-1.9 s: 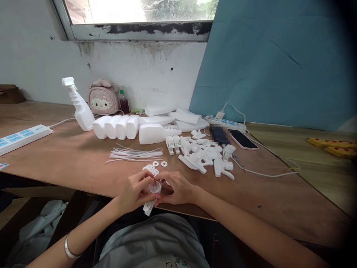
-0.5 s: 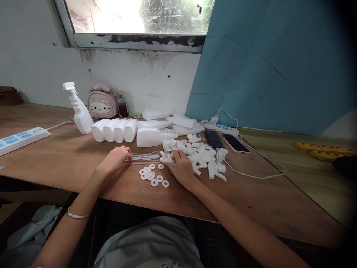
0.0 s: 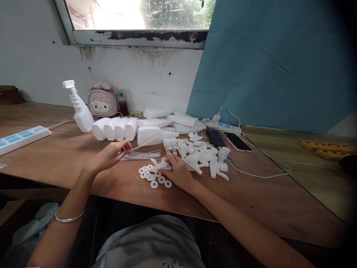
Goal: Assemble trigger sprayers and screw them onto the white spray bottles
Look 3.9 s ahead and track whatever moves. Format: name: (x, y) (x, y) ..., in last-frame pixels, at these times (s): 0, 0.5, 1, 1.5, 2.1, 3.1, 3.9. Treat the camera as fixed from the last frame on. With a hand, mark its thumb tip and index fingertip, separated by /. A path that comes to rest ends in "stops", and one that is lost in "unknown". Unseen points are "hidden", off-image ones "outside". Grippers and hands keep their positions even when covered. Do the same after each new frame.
thin white dip tube: (141, 146) (160, 116) (157, 124) (158, 125) (159, 125) (180, 120) (168, 122)
left hand: (129, 151)/(130, 153) (161, 130)/(166, 128) (159, 135)/(163, 136) (158, 136)/(163, 136) (159, 136)/(163, 137) (170, 153)/(167, 156) (165, 162)/(165, 160)

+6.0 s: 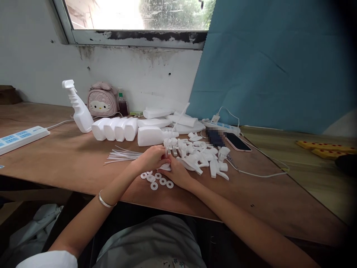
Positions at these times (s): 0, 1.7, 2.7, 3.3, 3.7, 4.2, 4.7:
white trigger sprayer head: (165, 167) (164, 164) (166, 162) (176, 152) (173, 157) (172, 158) (180, 154)
thin white dip tube: (176, 125) (171, 123) (161, 119) (154, 114) (141, 132) (140, 139) (144, 138)
white plastic spray bottle: (99, 129) (98, 127) hidden (102, 124) (90, 124) stops
left hand: (170, 161)/(165, 162) (102, 136)/(92, 131) unknown
right hand: (159, 169)/(163, 162) (160, 169)/(164, 159) (161, 167)/(164, 153) (172, 156)/(179, 144) (170, 161)/(173, 154) (169, 163)/(171, 156) (175, 157)/(178, 153)

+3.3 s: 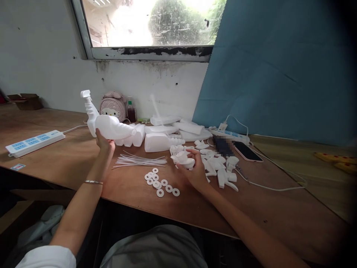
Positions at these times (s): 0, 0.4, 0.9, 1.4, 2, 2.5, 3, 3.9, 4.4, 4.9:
white trigger sprayer head: (183, 159) (179, 164) (179, 165) (187, 162) (182, 164) (183, 167) (182, 168) (185, 167) stops
thin white dip tube: (161, 122) (148, 139) (148, 146) (151, 145) (159, 154) hidden hidden hidden hidden hidden
white plastic spray bottle: (112, 130) (101, 130) (101, 130) (103, 130) (123, 131) (146, 136) (146, 139) (148, 138) stops
left hand: (98, 129)/(99, 128) (87, 134)/(92, 130) (85, 133)/(88, 135) (87, 132)/(90, 137) (104, 126)/(105, 128) (127, 126)/(125, 130) (129, 129)/(127, 131) (132, 129)/(130, 129) stops
right hand: (179, 163)/(185, 151) (176, 168)/(179, 161) (175, 170)/(178, 163) (181, 164)/(184, 161) (178, 168)/(181, 162) (176, 170)/(181, 163) (174, 170)/(179, 168) (177, 167)/(180, 167) (179, 165)/(183, 162) (178, 167)/(182, 162)

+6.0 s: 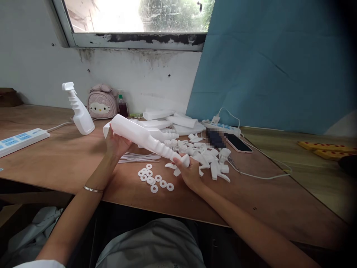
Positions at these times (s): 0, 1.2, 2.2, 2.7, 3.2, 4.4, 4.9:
white trigger sprayer head: (182, 162) (177, 165) (180, 163) (183, 161) (182, 162) (176, 170) (176, 170)
left hand: (111, 123)/(120, 122) (110, 125)/(118, 123) (112, 123)/(118, 122) (124, 126)/(120, 121) (120, 122)/(126, 119) (107, 121)/(121, 120) (110, 120)/(122, 119)
right hand: (174, 158)/(176, 162) (166, 166)/(169, 158) (169, 164)/(171, 158) (174, 159)/(175, 156) (172, 161)/(173, 157) (169, 167)/(168, 157) (168, 167)/(168, 157)

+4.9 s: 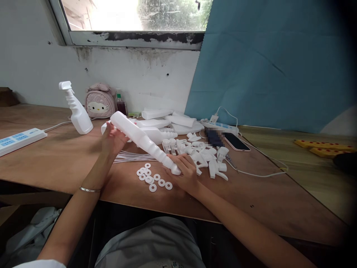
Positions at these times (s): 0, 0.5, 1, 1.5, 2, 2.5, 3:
white trigger sprayer head: (175, 169) (172, 171) (172, 169) (181, 159) stops
white plastic spray bottle: (135, 135) (133, 138) (134, 134) (138, 131) (137, 131) (142, 130) (139, 132)
left hand: (107, 119)/(120, 118) (111, 123)/(125, 121) (119, 130)/(121, 117) (121, 128)/(121, 118) (121, 129)/(122, 117) (119, 123)/(123, 121) (114, 124)/(120, 121)
right hand: (167, 166)/(166, 156) (167, 168)/(164, 157) (164, 168)/(164, 164) (173, 159)/(174, 152) (171, 160)/(173, 152) (174, 159)/(175, 154) (173, 157)/(173, 157)

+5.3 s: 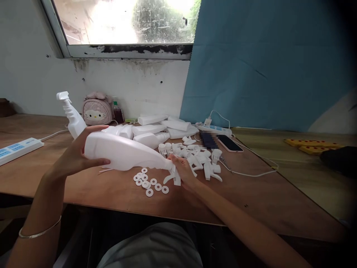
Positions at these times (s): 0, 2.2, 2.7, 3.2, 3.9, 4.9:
white trigger sprayer head: (173, 173) hidden hidden hidden (68, 98) (73, 98)
white plastic spray bottle: (123, 153) hidden hidden hidden (84, 127) (85, 128)
right hand: (171, 155)/(167, 166) (166, 171)/(164, 171) (162, 177)/(159, 177) (162, 178)/(158, 178) (159, 181)/(154, 182) (165, 163)/(163, 163)

